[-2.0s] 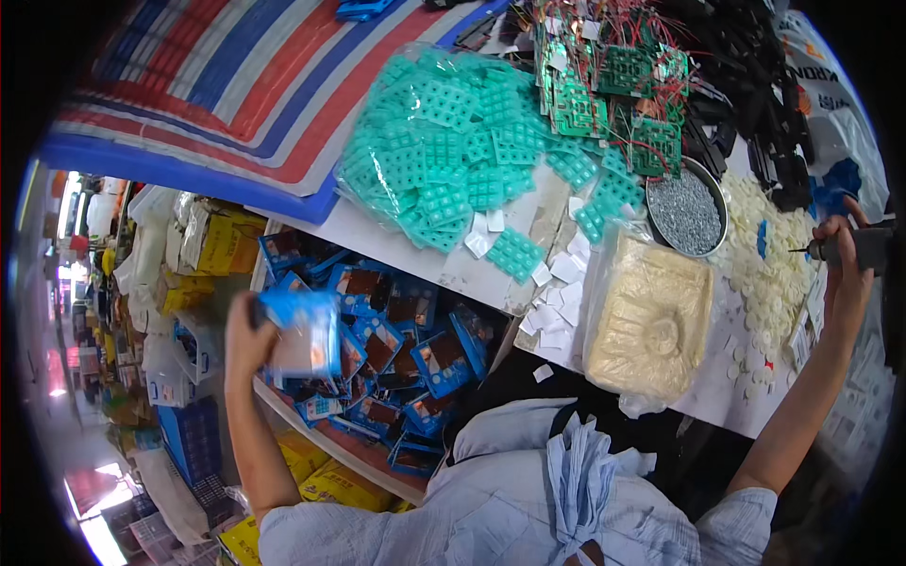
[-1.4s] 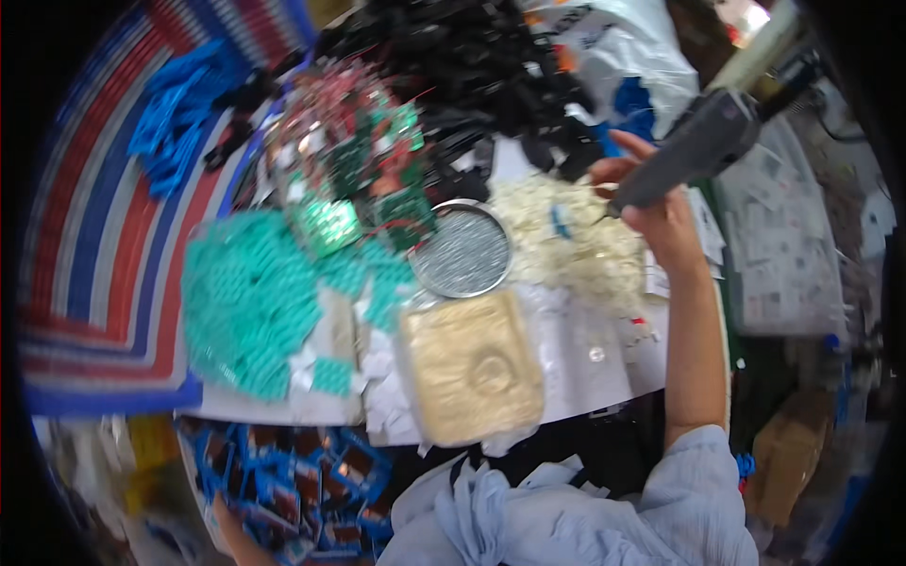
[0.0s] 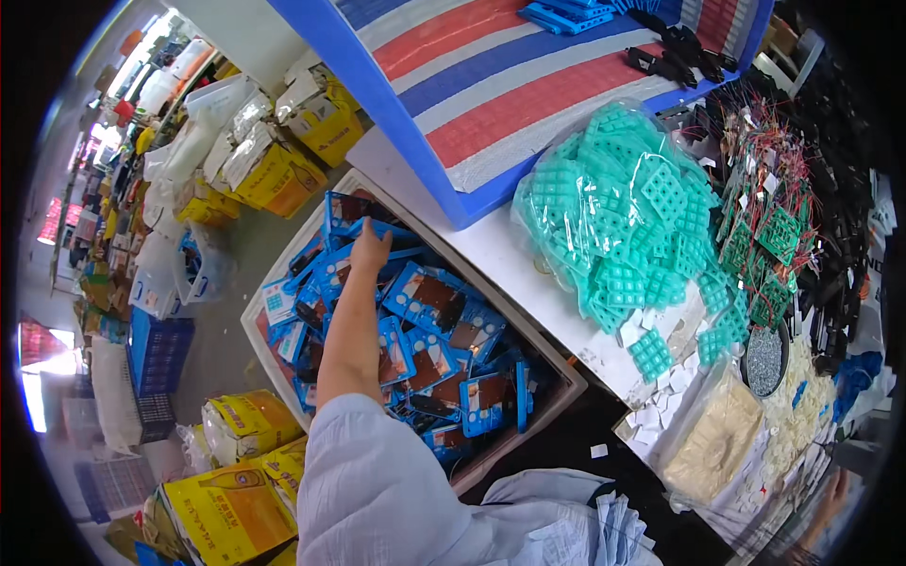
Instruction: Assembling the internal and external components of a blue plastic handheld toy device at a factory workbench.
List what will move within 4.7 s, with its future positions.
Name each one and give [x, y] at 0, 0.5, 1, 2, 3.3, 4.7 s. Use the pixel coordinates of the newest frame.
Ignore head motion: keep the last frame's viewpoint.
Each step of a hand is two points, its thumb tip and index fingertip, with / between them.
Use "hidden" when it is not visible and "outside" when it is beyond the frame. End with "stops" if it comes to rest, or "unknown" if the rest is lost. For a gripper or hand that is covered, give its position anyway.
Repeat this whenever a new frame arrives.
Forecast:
assembled blue toy panel with brown circuit board: [340, 269] [351, 218] [334, 287] [347, 255] hidden hidden
blue three-spoke wheel knob: hidden hidden hidden hidden [843, 379] [720, 466]
left hand: [389, 232]/[365, 217] [350, 241]/[341, 245] [324, 324]/[322, 327] [330, 268]/[324, 260] [505, 363]/[501, 345] [695, 475]/[712, 470]
right hand: [838, 477]/[843, 468] [826, 497]/[827, 492] [837, 454]/[837, 449] [832, 457]/[833, 451] [837, 389]/[854, 376] [723, 473]/[721, 460]

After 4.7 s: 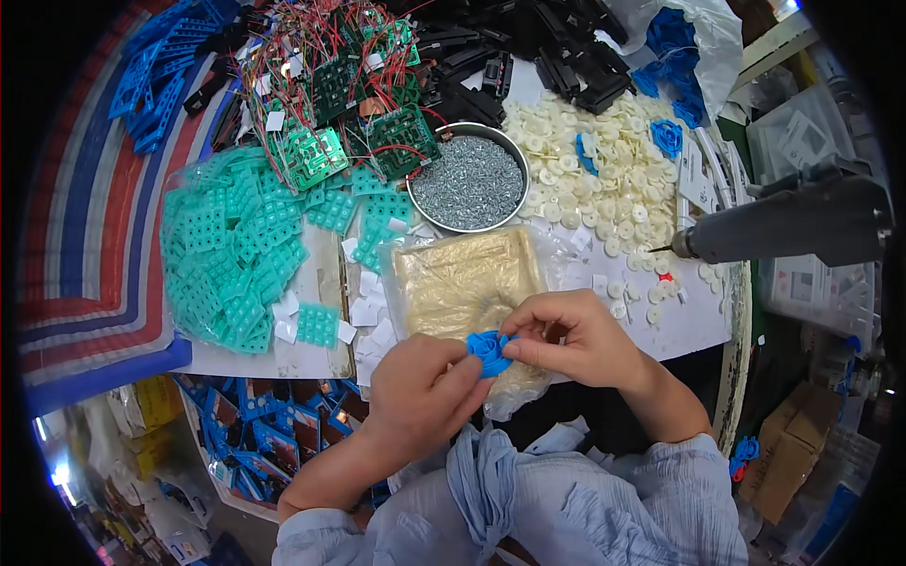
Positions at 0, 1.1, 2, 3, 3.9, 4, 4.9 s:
blue three-spoke wheel knob: [488, 352] [500, 325] stops
left hand: [481, 376]/[480, 366] [491, 396]/[495, 352] [331, 343]/[310, 327] [294, 350]/[275, 321] [142, 139]/[156, 154] [130, 139]/[149, 137] [136, 161]/[136, 168]
right hand: [512, 351]/[505, 334] [513, 322]/[507, 310] [593, 328]/[591, 316] [580, 231]/[579, 215] [572, 284]/[567, 270] [573, 268]/[567, 259] [573, 256]/[567, 251]

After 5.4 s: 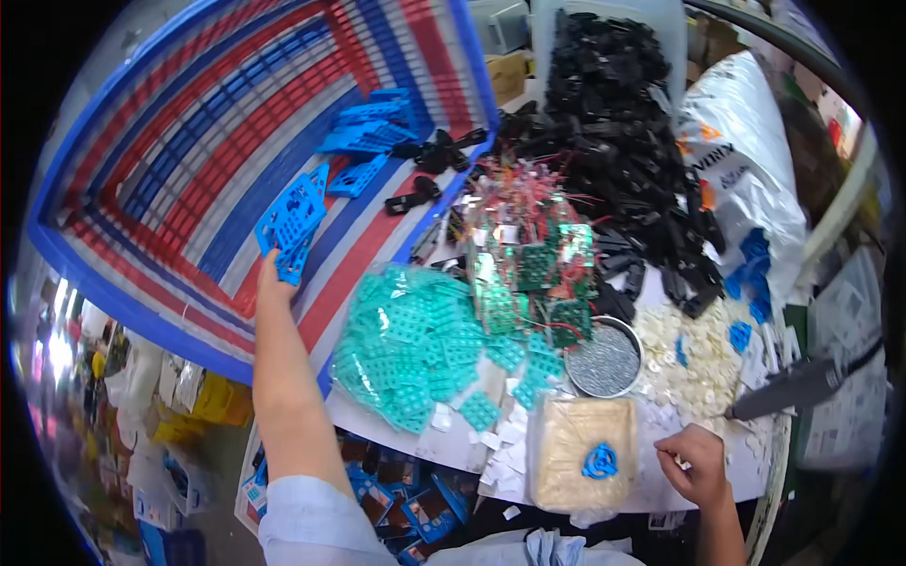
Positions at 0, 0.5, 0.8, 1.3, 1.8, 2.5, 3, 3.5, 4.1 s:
blue plastic front casing: [292, 216] [445, 224] [396, 193] [335, 267] [396, 248] [625, 428] [580, 427] [600, 444] [602, 459]
small stack of blue plastic casings: [294, 255] [469, 219] [388, 237] [327, 302] [346, 279] stops
white printed faceplate: hidden hidden hidden hidden hidden [810, 377] [804, 372] [802, 476] [649, 470]
left hand: [300, 241]/[304, 238] [410, 245]/[404, 227] [373, 230]/[370, 220] [320, 290]/[310, 292] [380, 306]/[369, 281] [549, 452]/[552, 411] [545, 434]/[550, 415] [551, 439]/[574, 432] [564, 476]/[566, 441]
right hand: [670, 455]/[671, 449] [679, 481]/[680, 477] [658, 465]/[658, 460] [638, 445]/[638, 439] [618, 444]/[620, 420] [654, 474]/[653, 454] [791, 374]/[804, 365] [779, 508]/[803, 487] [640, 490]/[654, 439]

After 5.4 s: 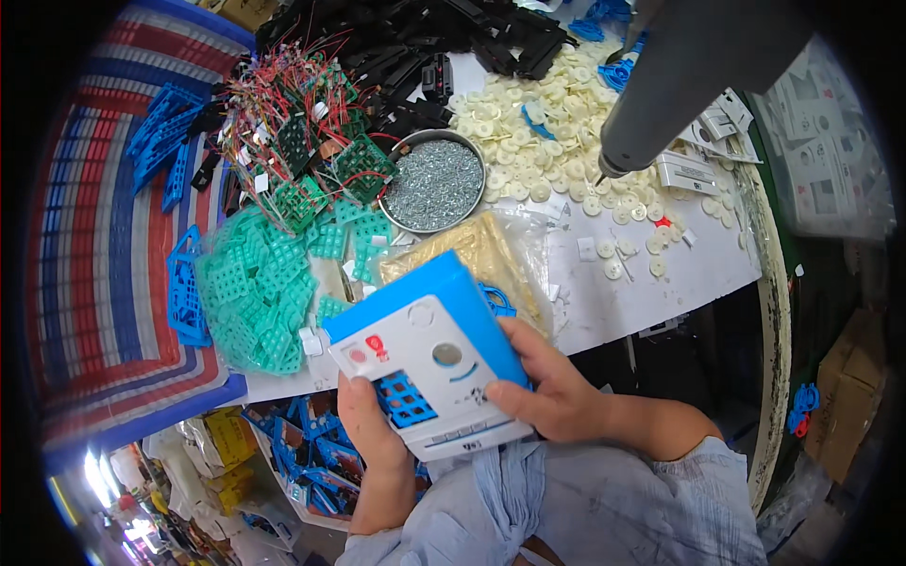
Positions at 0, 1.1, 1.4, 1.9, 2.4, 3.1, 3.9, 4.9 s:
blue plastic front casing: [432, 350] [412, 328] [419, 315] [410, 328] [384, 320] [376, 339] [362, 345] [404, 318]
white printed faceplate: [429, 379] [395, 354] [394, 340] [383, 356] [362, 355] [353, 374] [340, 383] [413, 360]
left hand: [354, 376]/[366, 340] [345, 354]/[352, 320] [451, 405]/[334, 325] [459, 434]/[332, 322] [460, 423]/[294, 338] [455, 444]/[282, 344] [447, 455]/[284, 351] [373, 375]/[361, 337]
right hand: [488, 391]/[467, 329] [504, 412]/[461, 331] [483, 421]/[457, 339] [472, 435]/[454, 359] [471, 434]/[446, 362] [468, 438]/[440, 396] [458, 447]/[420, 386] [459, 309]/[467, 286]

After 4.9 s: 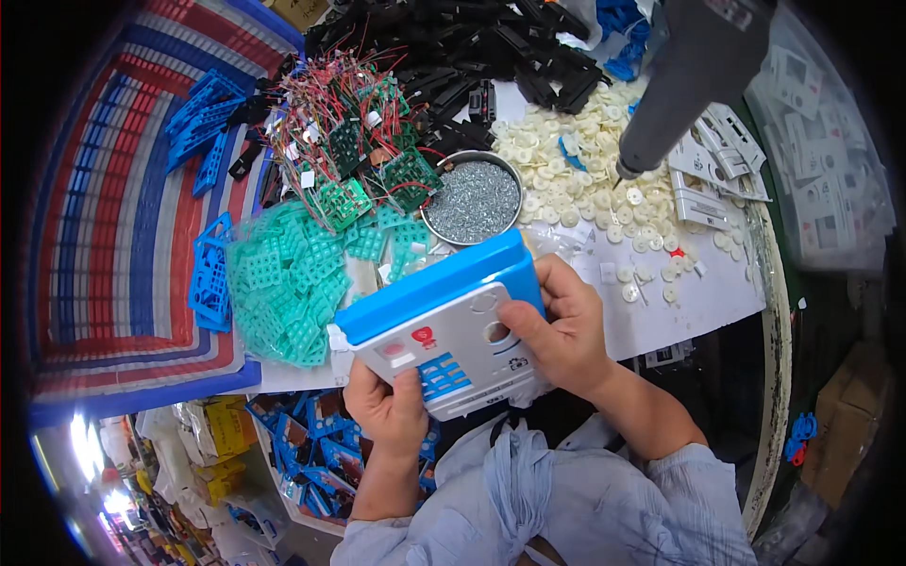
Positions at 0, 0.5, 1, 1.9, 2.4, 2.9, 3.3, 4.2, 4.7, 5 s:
blue plastic front casing: [443, 318] [472, 339] [493, 420] [490, 319] [493, 318] [490, 314] [482, 306] [482, 307] [488, 311] [489, 310]
white printed faceplate: [453, 354] [480, 373] [486, 416] [483, 316] [487, 314] [485, 306] [477, 299] [479, 300] [484, 304] [485, 303]
small cream plastic gear disc: hidden hidden hidden hidden hidden [570, 218] [549, 280] [517, 337] [519, 322] [522, 321]
left hand: [408, 368]/[397, 333] [395, 353]/[414, 328] [420, 312]/[480, 331] [438, 301]/[412, 264] [454, 309]/[443, 271] [499, 365]/[512, 328] [505, 351]/[508, 335] [505, 359]/[499, 347] [495, 361]/[510, 328] [496, 360]/[514, 335]
right hand: [498, 312]/[504, 294] [507, 325]/[507, 287] [561, 443]/[546, 438] [515, 288]/[510, 252] [523, 287]/[534, 266] [573, 227]/[568, 208] [560, 298]/[558, 286] [527, 336]/[538, 331] [526, 323]/[543, 325] [528, 321]/[545, 319]

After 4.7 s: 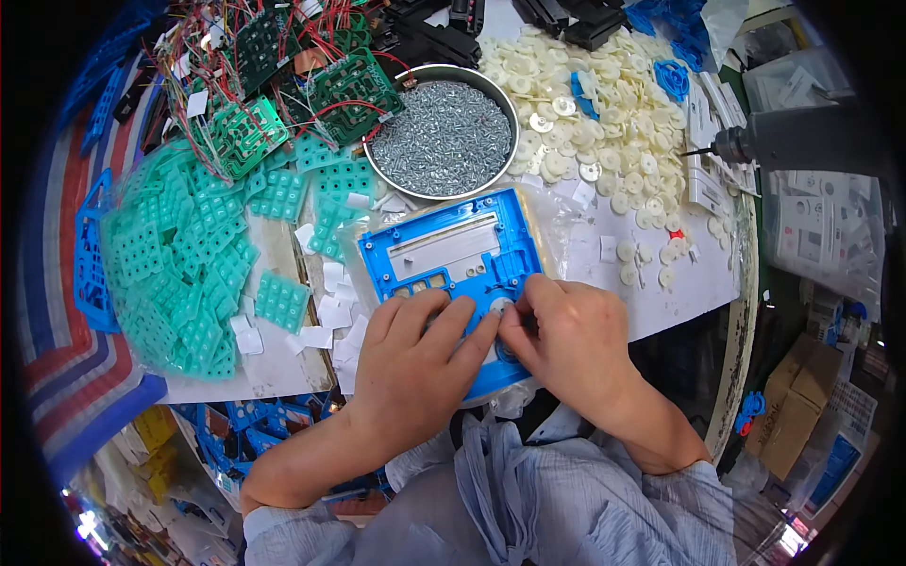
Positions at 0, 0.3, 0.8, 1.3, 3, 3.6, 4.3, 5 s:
grey electric screwdriver: [814, 139] [814, 139] [814, 139] [798, 167] [864, 440] [717, 387] outside [807, 144]
left hand: [468, 358]/[491, 318] [470, 358]/[495, 325] [467, 363]/[497, 323] [464, 354]/[491, 323] [508, 362]/[522, 344] [475, 351]/[479, 339] [507, 367]/[516, 351] [183, 210]/[168, 210]
right hand: [511, 310]/[534, 314] [515, 308]/[538, 306] [681, 266]/[695, 266] [786, 193]/[787, 157] [719, 515]/[764, 412] [538, 374]/[562, 339] [680, 497]/[685, 412] [752, 115]/[741, 63]

